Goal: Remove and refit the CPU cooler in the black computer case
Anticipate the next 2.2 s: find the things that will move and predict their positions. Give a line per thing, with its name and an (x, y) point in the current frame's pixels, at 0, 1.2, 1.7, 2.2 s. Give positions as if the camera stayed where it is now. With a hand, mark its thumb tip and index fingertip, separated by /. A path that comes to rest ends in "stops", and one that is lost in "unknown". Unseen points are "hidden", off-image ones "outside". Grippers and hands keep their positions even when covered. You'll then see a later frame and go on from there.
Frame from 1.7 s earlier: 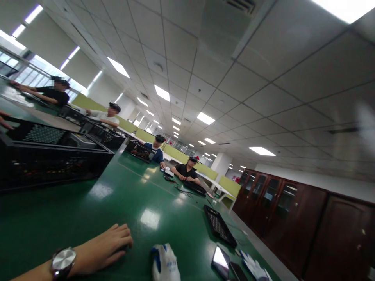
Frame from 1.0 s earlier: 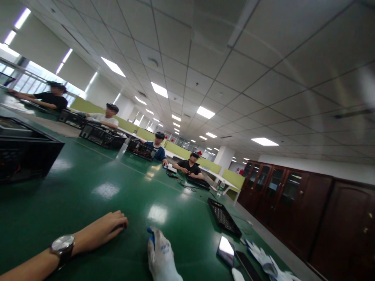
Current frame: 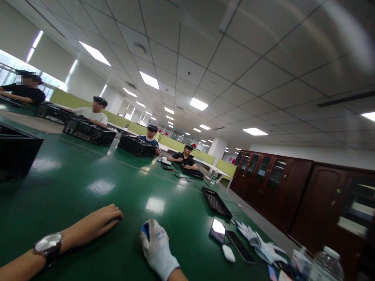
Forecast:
black computer case with silver drive cage: (89, 131) hidden (126, 177) (143, 197)

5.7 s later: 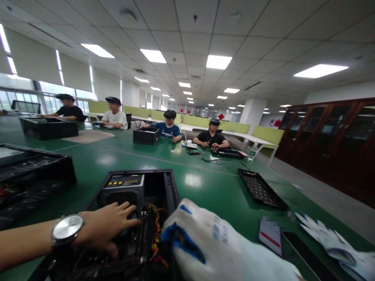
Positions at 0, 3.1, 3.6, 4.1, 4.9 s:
black computer case with yellow-labelled power supply: (126, 222) (95, 172) hidden hidden hidden
black computer case with white-labelled power supply: (146, 136) (146, 136) (151, 156) (155, 175) (124, 176)
left hand: (107, 256)/(141, 221) (163, 188)/(170, 180) unknown
right hand: (177, 250)/(169, 240) (208, 219)/(200, 212) unknown

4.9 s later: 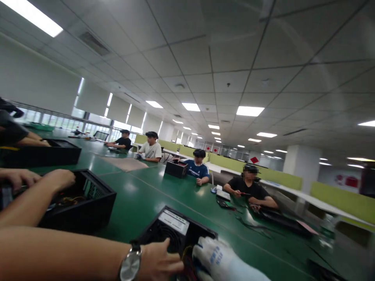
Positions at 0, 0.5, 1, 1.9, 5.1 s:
black computer case with white-labelled power supply: (176, 246) (179, 236) (178, 246) outside hidden
left hand: (169, 277)/outside (167, 270)/(165, 273) outside (158, 216)/(179, 192) unknown
right hand: (200, 279)/(195, 261) (181, 256)/(182, 247) (210, 275)/(203, 267) (180, 270)/(177, 259) outside

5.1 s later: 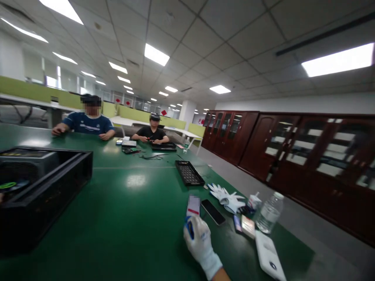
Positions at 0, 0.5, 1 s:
black computer case with yellow-labelled power supply: (38, 191) (38, 191) outside
right hand: (187, 225)/(186, 217) (199, 201)/(197, 203) (148, 253)/(142, 234)

